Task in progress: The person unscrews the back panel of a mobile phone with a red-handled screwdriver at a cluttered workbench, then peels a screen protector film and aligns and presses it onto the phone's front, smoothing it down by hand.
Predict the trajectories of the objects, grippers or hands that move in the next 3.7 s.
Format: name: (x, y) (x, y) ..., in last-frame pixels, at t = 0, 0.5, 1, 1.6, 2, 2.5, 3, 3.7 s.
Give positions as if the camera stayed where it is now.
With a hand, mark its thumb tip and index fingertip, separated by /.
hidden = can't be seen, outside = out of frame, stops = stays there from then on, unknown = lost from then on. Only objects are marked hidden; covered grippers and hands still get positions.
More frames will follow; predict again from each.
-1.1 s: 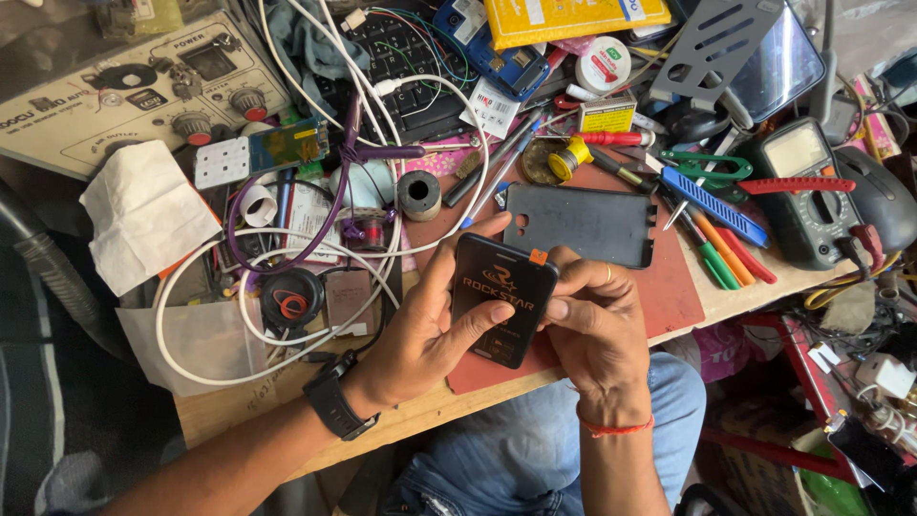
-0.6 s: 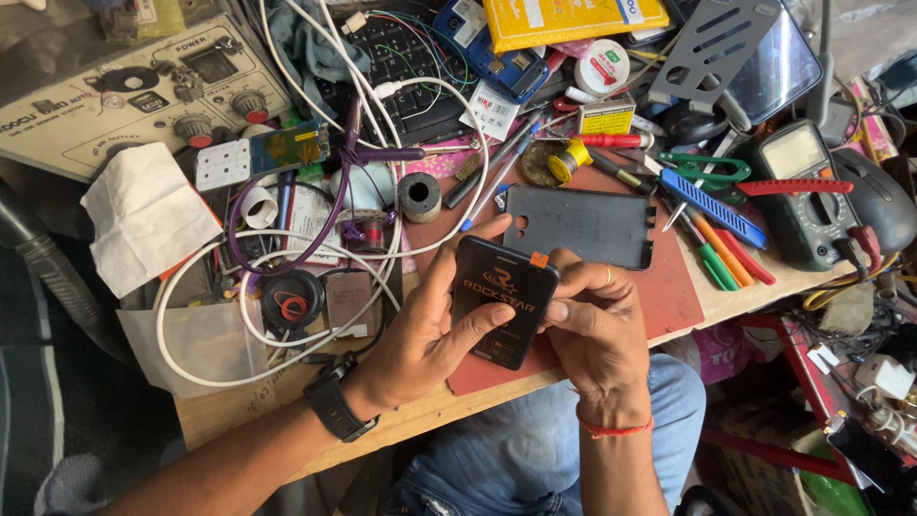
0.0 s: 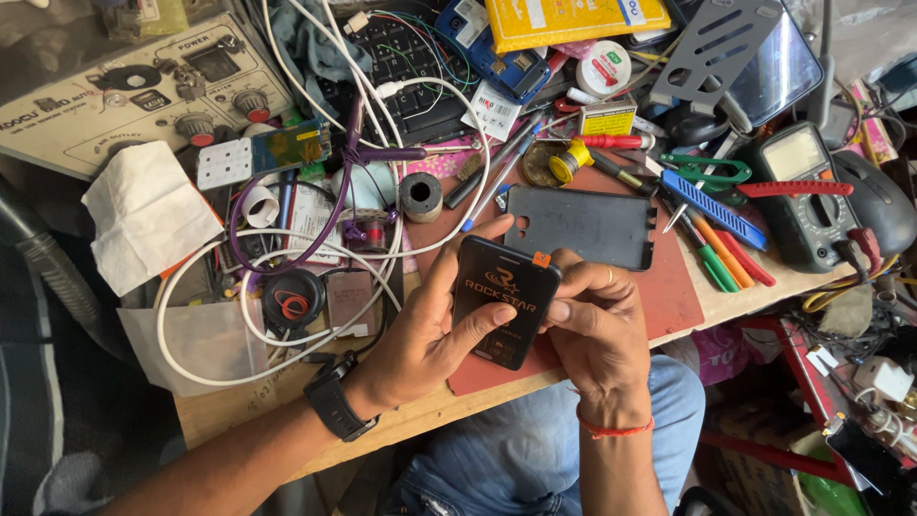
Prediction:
left hand: (510, 316)/(504, 222) (510, 315)/(505, 222) (511, 317)/(505, 224) (511, 321)/(505, 226) (510, 320)/(506, 229) (508, 315)/(504, 227) (479, 294)/(489, 238) (487, 329)/(493, 308)
right hand: (553, 310)/(557, 294) (555, 308)/(558, 292) (556, 310)/(559, 294) (554, 311)/(558, 297) (554, 311)/(557, 297) (557, 307)/(556, 293) (504, 311)/(523, 283) (526, 318)/(544, 284)

